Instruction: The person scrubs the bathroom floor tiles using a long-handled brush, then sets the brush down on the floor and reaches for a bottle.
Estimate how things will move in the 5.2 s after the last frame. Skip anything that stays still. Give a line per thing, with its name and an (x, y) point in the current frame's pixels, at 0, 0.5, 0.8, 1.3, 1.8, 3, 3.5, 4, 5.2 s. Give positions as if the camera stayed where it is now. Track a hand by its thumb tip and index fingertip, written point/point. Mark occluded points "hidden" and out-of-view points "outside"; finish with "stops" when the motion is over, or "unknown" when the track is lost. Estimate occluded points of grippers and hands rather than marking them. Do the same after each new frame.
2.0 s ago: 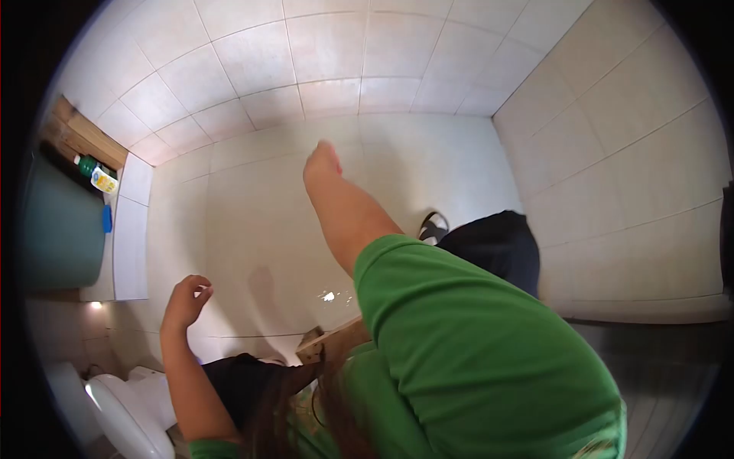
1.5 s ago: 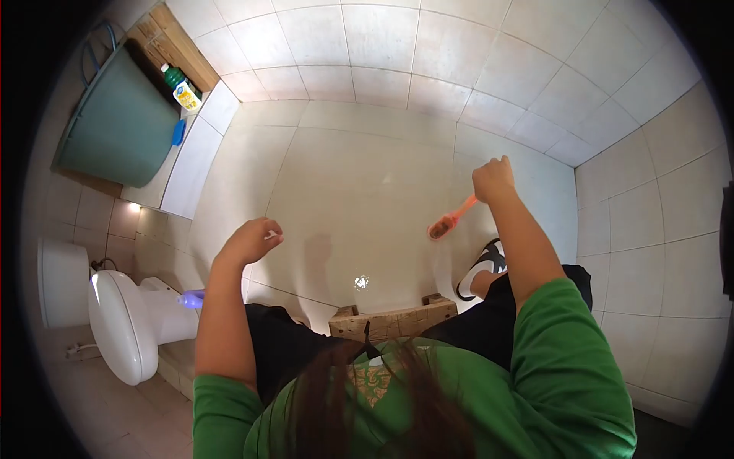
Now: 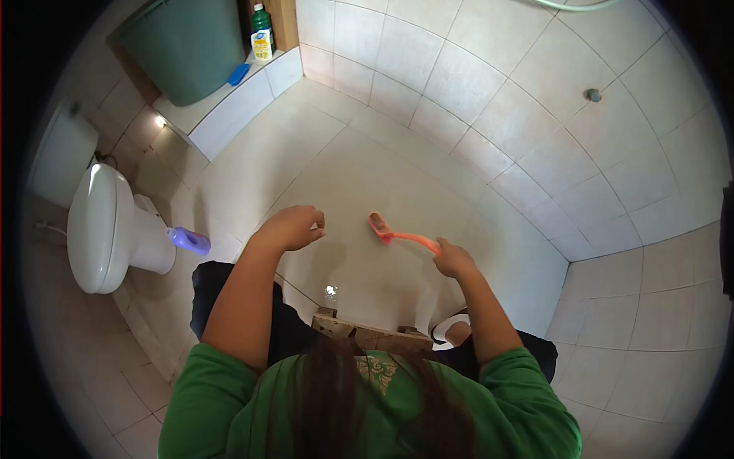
orange long-handled scrub brush: (401, 236) (437, 246) (456, 235) (466, 235) (461, 230) (411, 228) (417, 207) (417, 196) (367, 186)
left hand: (320, 233)/(314, 230) (321, 243)/(317, 238) (322, 244)/(318, 239) (317, 243)/(313, 237) (321, 244)/(315, 239) (319, 248)/(316, 241) (315, 252)/(312, 244) (317, 249)/(315, 243) (278, 229)/(284, 214)
right hand: (437, 254)/(439, 246) (420, 280)/(421, 277) (435, 265)/(437, 264) (438, 263)/(440, 260) (431, 255)/(442, 254) (388, 259)/(392, 258) (401, 239)/(407, 239) (408, 233)/(412, 233) (367, 208)/(372, 206)

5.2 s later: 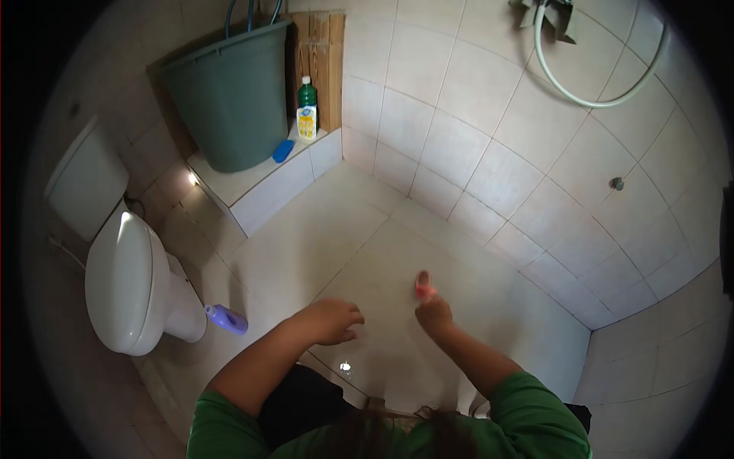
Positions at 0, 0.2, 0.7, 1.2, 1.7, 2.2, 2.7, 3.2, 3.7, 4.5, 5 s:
orange long-handled scrub brush: (425, 289) (420, 290) (409, 306) (415, 304) (405, 276) (408, 241) (391, 222) (378, 226) (361, 254) (363, 255) (346, 268)
left hand: (356, 337)/(359, 322) (340, 326)/(343, 309) (338, 329)/(341, 313) (343, 321)/(347, 307) (342, 316)/(343, 301) (344, 312)/(344, 301) (338, 316)/(336, 305) (330, 319)/(326, 308) (304, 314)/(304, 310) (286, 324)/(292, 321) (277, 327)/(286, 320)
right hand: (426, 309)/(429, 307) (413, 321)/(417, 320) (411, 326)/(420, 328) (408, 333)/(413, 334) (397, 310)/(402, 312) (394, 271)/(401, 270) (380, 253)/(392, 255) (374, 259)/(377, 259) (356, 290)/(362, 290) (369, 295)/(370, 292) (362, 291)/(359, 280)

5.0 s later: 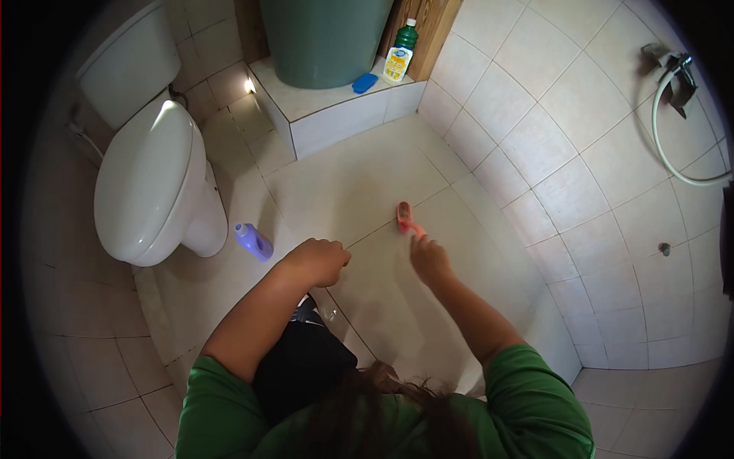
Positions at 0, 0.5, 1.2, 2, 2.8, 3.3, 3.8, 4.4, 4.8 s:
orange long-handled scrub brush: (411, 225) (393, 253) (393, 288) (361, 280) (445, 287) (455, 300) (462, 304) (437, 297) (431, 251)
left hand: (329, 271)/(339, 264) (332, 268)/(332, 247) (328, 258)/(323, 242) (350, 255)/(347, 240) (364, 254)/(362, 239) (373, 255)/(371, 242) (390, 256)/(389, 242) (409, 255)/(408, 243) (414, 259)/(412, 244)
right hand: (420, 255)/(420, 242) (421, 275)/(422, 270) (428, 292)/(422, 278) (409, 283)/(406, 276) (483, 293)/(480, 287) (488, 302)/(489, 299) (498, 311)/(496, 306) (453, 324)/(453, 310) (427, 283)/(430, 275)

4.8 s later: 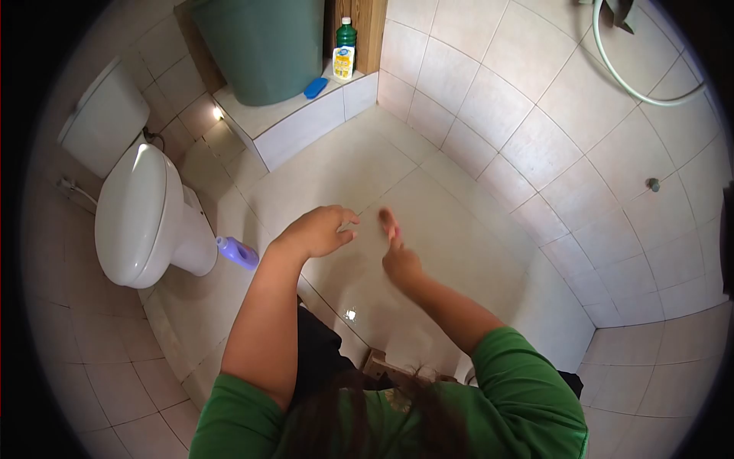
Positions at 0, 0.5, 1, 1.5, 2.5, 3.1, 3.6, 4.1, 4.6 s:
orange long-handled scrub brush: (392, 229) (409, 207) (435, 193) (454, 204) (487, 281) (514, 284) (522, 291) (533, 296) (534, 274)
left hand: (352, 235)/(351, 223) (345, 237)/(347, 224) (355, 236)/(353, 225) (373, 238)/(370, 228) (382, 255)/(381, 244) (401, 275)/(401, 261) (416, 323)/(416, 315) (390, 306)/(389, 297) (404, 310)/(402, 302)
right hand: (394, 262)/(396, 254) (408, 236)/(409, 233) (426, 220)/(427, 217) (445, 237)/(446, 234) (462, 310)/(461, 307) (500, 304)/(502, 300) (495, 308)/(496, 307) (503, 311)/(505, 311) (518, 302)/(520, 298)

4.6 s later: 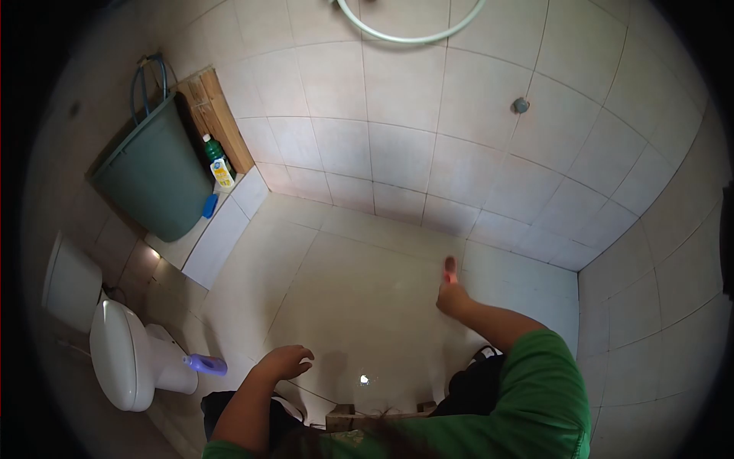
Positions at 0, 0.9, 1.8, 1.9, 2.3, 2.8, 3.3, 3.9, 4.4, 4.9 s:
orange long-handled scrub brush: (451, 273) (431, 258) (465, 242) (467, 243) (383, 215) (434, 226) (394, 215) (404, 219) (441, 226) (348, 211)
left hand: (310, 366)/(310, 360) (317, 355)/(318, 349) (309, 348)/(310, 342) (308, 344)/(308, 339) (308, 329)/(309, 324) (303, 333)/(304, 329) (308, 331)/(309, 326) (300, 334)/(301, 329) (307, 336)/(309, 331) (296, 335)/(297, 333)
right hand: (447, 307)/(449, 303) (427, 284)/(430, 283) (497, 241)/(495, 234) (501, 246)/(498, 237) (415, 225)/(407, 216) (480, 236)/(466, 226) (429, 221)/(419, 211) (441, 227)/(431, 218) (478, 232)/(468, 223) (369, 217)/(367, 211)

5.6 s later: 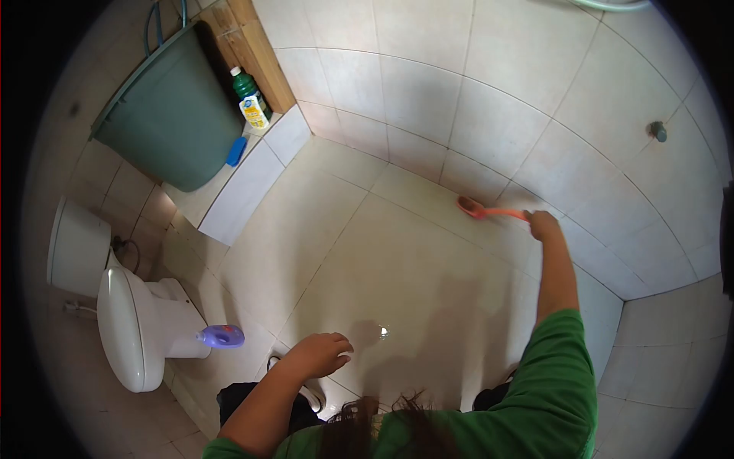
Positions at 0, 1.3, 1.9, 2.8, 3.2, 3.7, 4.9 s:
orange long-handled scrub brush: (493, 212) (370, 228) (387, 256) (430, 250) (458, 254) (464, 307) (515, 307)
left hand: (347, 359)/(348, 352) (325, 356)/(326, 347) (321, 354)/(324, 347) (320, 370)/(322, 360) (322, 377)/(324, 366) (330, 388)/(330, 376) (529, 433)/(530, 418)
right hand: (534, 223)/(527, 215) (379, 247)/(381, 239) (395, 289)/(397, 280) (433, 276)/(436, 272) (468, 265)/(475, 262) (445, 340)/(454, 338) (478, 329)/(478, 325)

